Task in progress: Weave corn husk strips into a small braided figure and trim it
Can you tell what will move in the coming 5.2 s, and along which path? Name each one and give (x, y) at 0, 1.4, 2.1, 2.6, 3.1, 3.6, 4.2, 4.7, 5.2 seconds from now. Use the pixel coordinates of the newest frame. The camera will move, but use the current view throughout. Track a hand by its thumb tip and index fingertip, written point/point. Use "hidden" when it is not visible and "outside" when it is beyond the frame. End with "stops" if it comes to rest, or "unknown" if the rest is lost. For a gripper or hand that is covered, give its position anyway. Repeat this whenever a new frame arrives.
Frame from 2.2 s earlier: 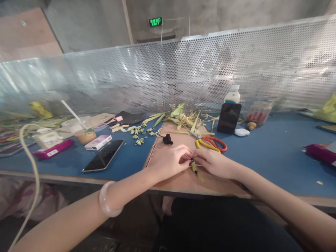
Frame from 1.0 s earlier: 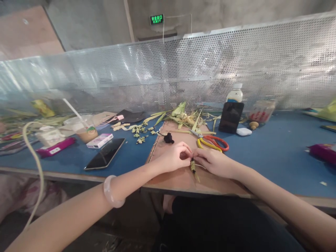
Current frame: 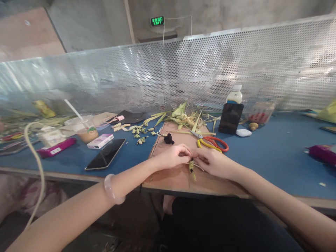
left hand: (191, 159)/(192, 160) (193, 160)/(194, 161) (192, 160)/(193, 161) (191, 158)/(192, 160) (191, 159)/(191, 161) (187, 159)/(190, 162) (183, 162)/(185, 165) (183, 163)/(185, 165) (185, 153)/(189, 151)
right hand: (197, 160)/(196, 162) (198, 162)/(196, 163) (197, 162)/(196, 163) (194, 159)/(194, 163) (193, 158)/(194, 164) (197, 161)/(199, 165) (202, 164)/(200, 169) unknown

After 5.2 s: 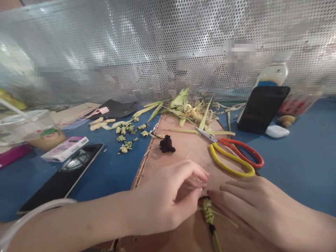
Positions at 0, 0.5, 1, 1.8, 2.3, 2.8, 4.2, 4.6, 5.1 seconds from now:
braided corn husk figure with black ties: (208, 211) (210, 212) (209, 209) (211, 196) (208, 193) (208, 192) (208, 196) (207, 193) (200, 188)
left hand: (199, 191)/(208, 185) (218, 219)/(204, 207) (213, 219)/(208, 201) (217, 209)/(213, 193) (216, 205)/(210, 191) (217, 202)/(213, 193) (217, 208)/(218, 199) (216, 204)/(219, 196) (212, 189)/(214, 190)
right hand: (225, 205)/(234, 222) (234, 227)/(216, 217) (240, 220)/(221, 214) (227, 189)/(220, 184) (216, 184)/(217, 190) (216, 186)/(213, 189) (223, 200)/(214, 190) (222, 193)/(216, 196) (219, 186)/(212, 188)

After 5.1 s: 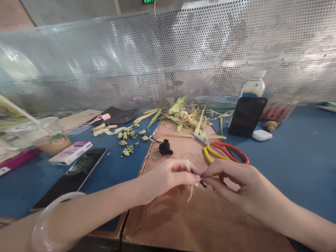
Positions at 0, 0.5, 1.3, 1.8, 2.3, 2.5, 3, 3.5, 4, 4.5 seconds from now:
braided corn husk figure with black ties: (193, 181) (190, 177) (191, 180) (200, 189) (200, 189) (200, 190) (199, 190) (199, 190) (199, 191) (201, 187)
left hand: (202, 180)/(204, 182) (201, 177)/(196, 180) (202, 182)/(199, 184) (200, 189)/(200, 182) (196, 189)/(196, 186) (197, 188)/(198, 187) (197, 187)/(198, 186) (197, 185)/(197, 184) (195, 187)/(195, 190) (200, 187)/(200, 185)
right hand: (208, 178)/(203, 181) (209, 178)/(204, 181) (213, 179)/(204, 186) (209, 176)/(208, 183) (210, 183)/(205, 185) (210, 182)/(202, 185) (208, 183)/(204, 190) (205, 183)/(201, 189) (205, 181)/(200, 186) (208, 180)/(205, 182)

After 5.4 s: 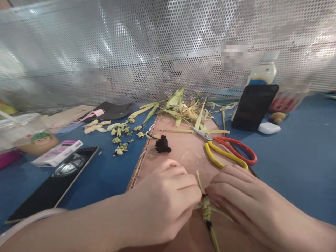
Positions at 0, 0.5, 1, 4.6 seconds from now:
braided corn husk figure with black ties: (206, 209) (209, 219) (201, 204) (194, 178)
left hand: (194, 203)/(193, 211) (190, 213)/(190, 222) (194, 191)/(197, 197) (192, 168)/(196, 165)
right hand: (218, 196)/(220, 212) (221, 211)/(227, 228) (214, 193)/(213, 204) (204, 170)/(192, 158)

